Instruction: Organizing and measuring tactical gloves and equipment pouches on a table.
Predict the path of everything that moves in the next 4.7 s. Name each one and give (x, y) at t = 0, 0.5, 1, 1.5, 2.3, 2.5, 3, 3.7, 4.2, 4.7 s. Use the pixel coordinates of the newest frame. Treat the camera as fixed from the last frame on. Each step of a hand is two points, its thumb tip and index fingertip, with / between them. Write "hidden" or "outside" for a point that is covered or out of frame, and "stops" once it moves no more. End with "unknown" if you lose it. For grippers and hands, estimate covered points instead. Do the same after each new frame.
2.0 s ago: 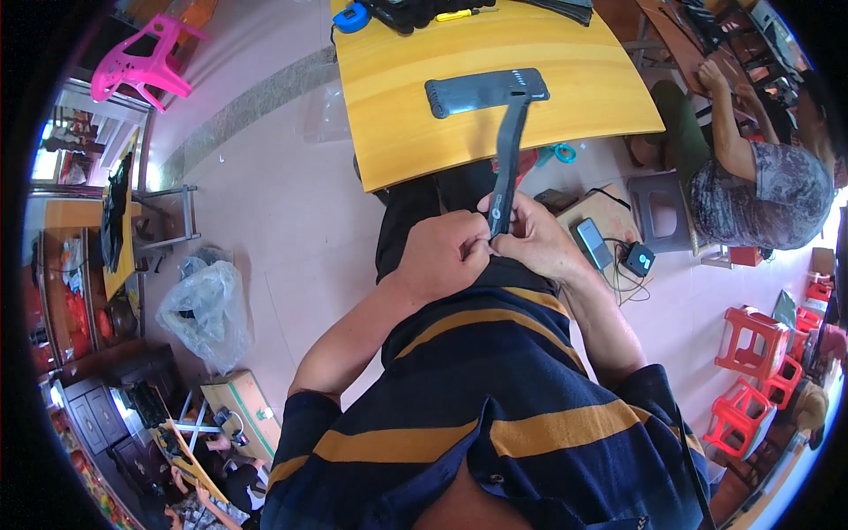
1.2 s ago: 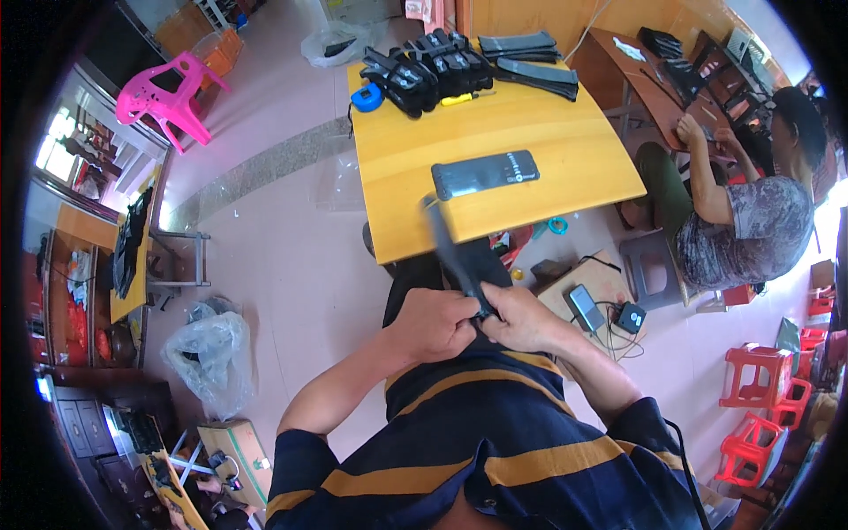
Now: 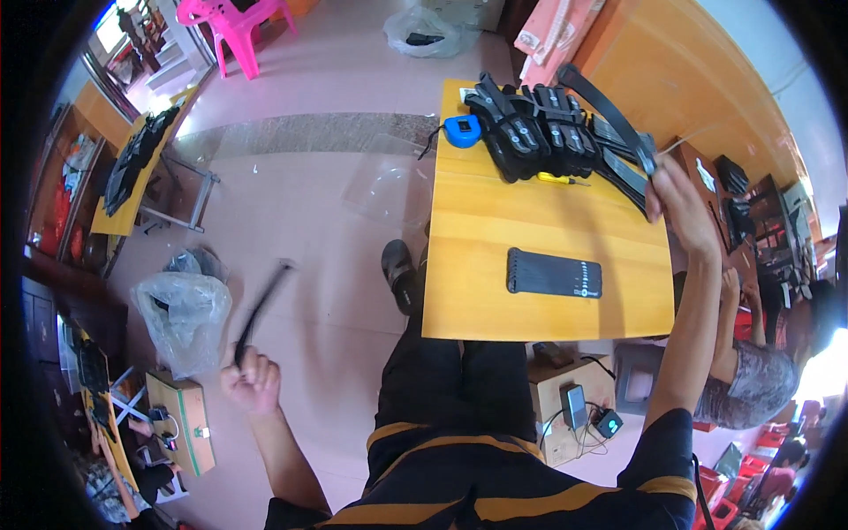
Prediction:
black strap with white logo: (611, 115) (465, 50) (498, 86) hidden hidden hidden hidden hidden hidden hidden
black strap with white logo: (257, 310) (334, 314) (342, 305) (340, 282) (512, 367) (524, 356) (561, 328) (558, 301) stops
left hand: (233, 368)/(235, 366) (308, 346)/(311, 348) (321, 338)/(321, 342) (322, 309)/(320, 313) (486, 385)/(475, 357) (478, 370)/(480, 354) (499, 330)/(502, 329) (499, 291)/(496, 297) stops
right hand: (656, 166)/(645, 177) (504, 26)/(506, 41) (519, 71)/(531, 78) (479, 134)/(477, 106) (540, 354)/(539, 344) (553, 348)/(548, 337) (601, 325)/(594, 325) (599, 305)/(596, 312) stops

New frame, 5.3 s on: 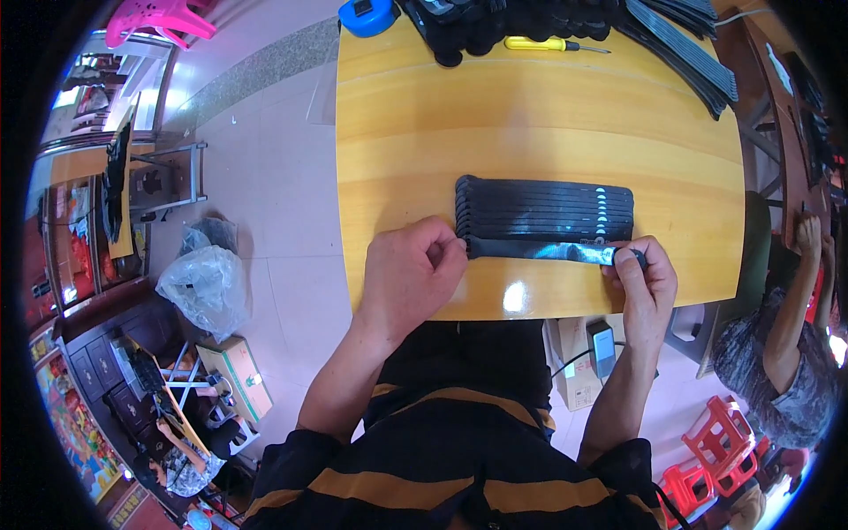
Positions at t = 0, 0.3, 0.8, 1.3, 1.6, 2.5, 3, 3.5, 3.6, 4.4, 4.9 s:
left hand: (457, 244)/(451, 253) (458, 243)/(450, 252) (459, 241)/(449, 250) (461, 241)/(450, 250) (461, 241)/(448, 249) (459, 248)/(450, 211) (461, 246)/(452, 204) (442, 235)/(442, 192) (437, 237)/(441, 195) (576, 201)/(559, 124) (563, 217)/(551, 136)
right hand: (623, 249)/(617, 257) (623, 248)/(617, 257) (622, 247)/(616, 255) (620, 245)/(618, 258) (616, 243)/(619, 259) (470, 316)/(492, 243) (560, 297)/(617, 236) (462, 315)/(495, 231) (440, 312)/(465, 229) (550, 191)/(583, 139) (544, 198)/(586, 143)

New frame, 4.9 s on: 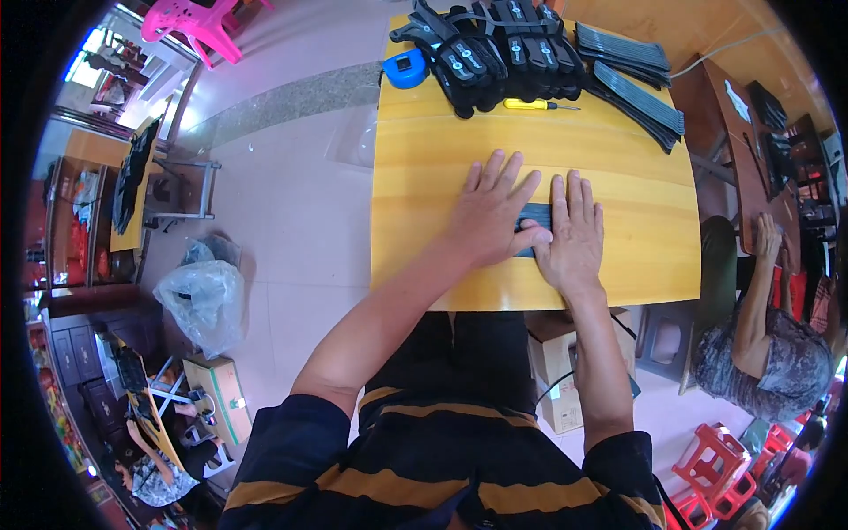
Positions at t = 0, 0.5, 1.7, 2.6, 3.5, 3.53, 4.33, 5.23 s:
blue tape measure: (405, 69) (405, 69) (410, 69) (331, 249) (465, 348) (465, 349) (465, 373) (475, 358)
left hand: (545, 236)/(536, 174) (542, 233)/(533, 175) (427, 84)/(399, 50) (320, 237)/(334, 216) (461, 369)/(461, 325) (465, 369)/(461, 323) (455, 353)/(479, 337) (459, 329)/(494, 327)
right hand: (530, 222)/(563, 179) (548, 212)/(576, 173) (439, 247)/(478, 181) (453, 204)/(495, 144) (497, 312)/(494, 311) (480, 326)/(477, 331) (514, 195)/(505, 207) (509, 190)/(506, 190)

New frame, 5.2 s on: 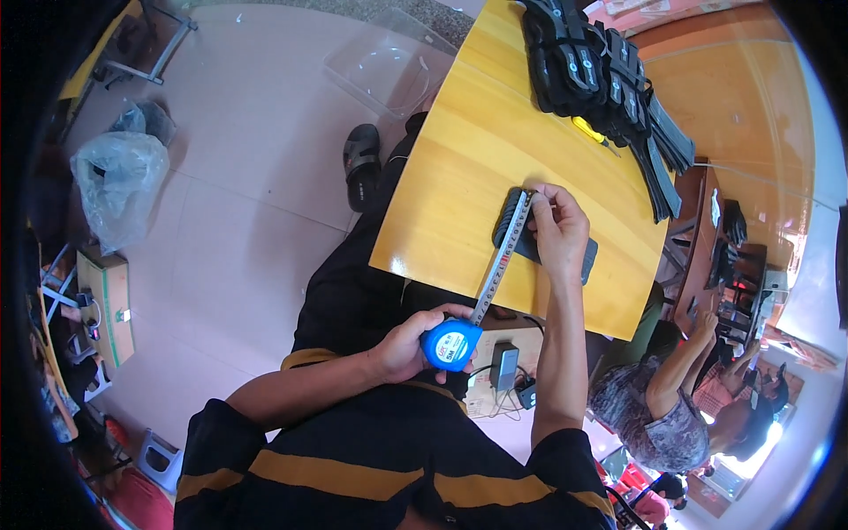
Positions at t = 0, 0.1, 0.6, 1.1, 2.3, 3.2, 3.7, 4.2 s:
blue tape measure: (452, 344) (452, 344) (452, 344) (453, 343) (454, 343) (464, 44) (523, 23) (523, 23)
left hand: (441, 310)/(471, 316) (440, 310)/(472, 316) (441, 309)/(474, 319) (441, 309)/(473, 317) (443, 308)/(474, 313) (477, 73)/(463, 22) (487, 72)/(515, 36) (522, 169)/(547, 148)
right hand: (535, 194)/(531, 191) (536, 195)/(531, 191) (536, 195)/(531, 188) (536, 194)/(531, 187) (537, 193)/(533, 184) (569, 230)/(576, 223) (620, 226)/(628, 219) (651, 192)/(658, 178)

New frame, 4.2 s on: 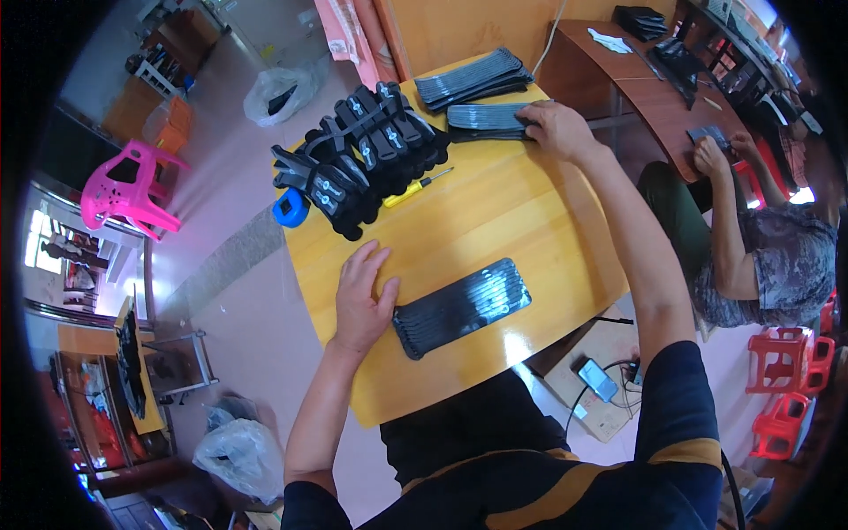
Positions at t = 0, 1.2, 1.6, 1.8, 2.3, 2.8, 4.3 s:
bunch of gray-black strap sheets: (500, 118) (495, 115) (498, 111) (498, 107) (497, 109) (499, 110) (524, 113)
right hand: (530, 131)/(521, 113) (533, 135)/(525, 110) (535, 120)/(527, 107) (534, 110)/(527, 101) (536, 112)/(527, 103) (536, 111)/(524, 102) (562, 152)/(555, 142)

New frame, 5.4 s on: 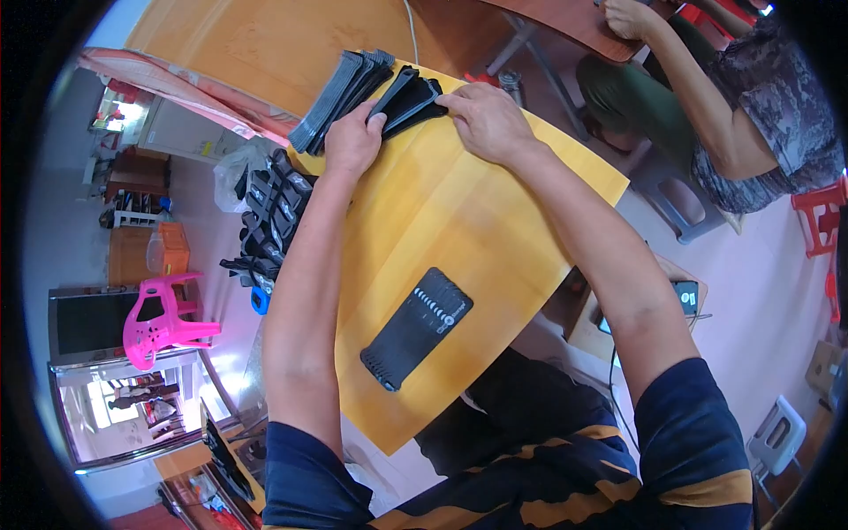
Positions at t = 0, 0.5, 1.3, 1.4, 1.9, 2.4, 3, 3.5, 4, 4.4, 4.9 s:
left hand: (382, 114)/(376, 102) (383, 113)/(378, 100) (381, 110)/(375, 105) (384, 113)/(377, 108) (385, 113)/(379, 107) (386, 109)/(381, 109) (388, 112)/(384, 109) (390, 113)/(385, 109) (408, 126)/(387, 111) stops
right hand: (459, 112)/(445, 98) (461, 111)/(449, 102) (447, 100)/(452, 102) (444, 97)/(451, 102) (443, 94)/(447, 94) (441, 101)/(451, 98) (443, 102)/(447, 103) (440, 105)/(449, 103) (439, 104)/(450, 104) (447, 91)/(454, 97) (449, 95)/(454, 97)

